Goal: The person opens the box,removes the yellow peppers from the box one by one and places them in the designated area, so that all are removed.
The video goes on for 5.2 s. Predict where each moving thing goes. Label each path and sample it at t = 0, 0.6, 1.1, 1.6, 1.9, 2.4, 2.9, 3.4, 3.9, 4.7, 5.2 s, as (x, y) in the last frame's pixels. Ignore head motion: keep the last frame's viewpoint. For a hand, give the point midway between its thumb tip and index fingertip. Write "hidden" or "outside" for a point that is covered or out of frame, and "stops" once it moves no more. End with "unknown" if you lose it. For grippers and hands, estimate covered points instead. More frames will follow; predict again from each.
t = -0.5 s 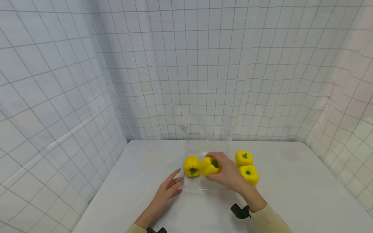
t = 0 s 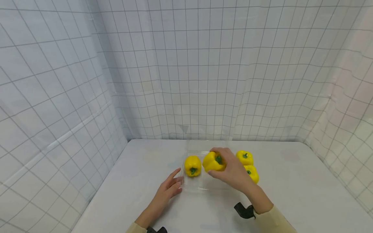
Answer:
yellow bell pepper: (214, 162) (222, 157) (231, 153) (243, 150) (249, 149) (258, 148) (262, 149) (266, 152) (264, 158) (262, 162) (260, 161)
right hand: (203, 161) (211, 156) (221, 151) (233, 147) (240, 146) (248, 146) (252, 146) (256, 149) (254, 156) (252, 162) (252, 162)

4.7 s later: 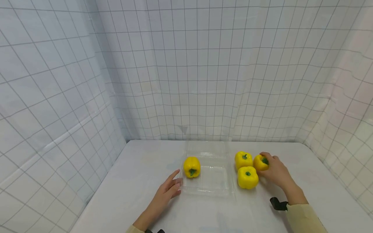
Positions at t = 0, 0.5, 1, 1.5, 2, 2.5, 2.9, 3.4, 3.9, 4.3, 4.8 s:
right hand: (252, 163) (252, 163) (255, 162) (261, 157) (259, 153) (247, 153) (233, 154) (208, 157) (194, 164) (186, 169) (182, 172)

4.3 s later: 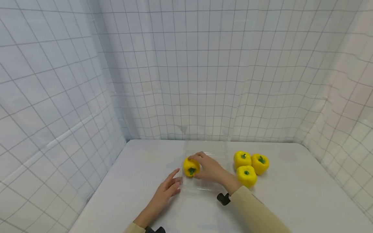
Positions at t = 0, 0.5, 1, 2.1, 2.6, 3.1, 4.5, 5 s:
yellow bell pepper: (191, 167) (190, 170) (191, 172) (195, 166) (198, 164) (207, 159) (244, 156) (261, 159)
right hand: (185, 167) (182, 170) (182, 171) (185, 164) (187, 163) (196, 158) (233, 151) (250, 154)

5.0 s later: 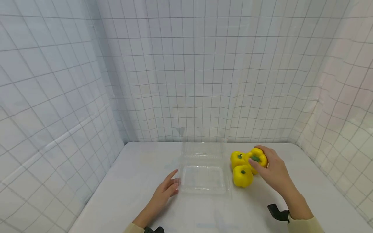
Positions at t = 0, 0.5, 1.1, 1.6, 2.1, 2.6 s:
yellow bell pepper: (256, 159) (266, 166) (266, 172) (265, 176) stops
right hand: (246, 154) (257, 160) (259, 166) (259, 169) stops

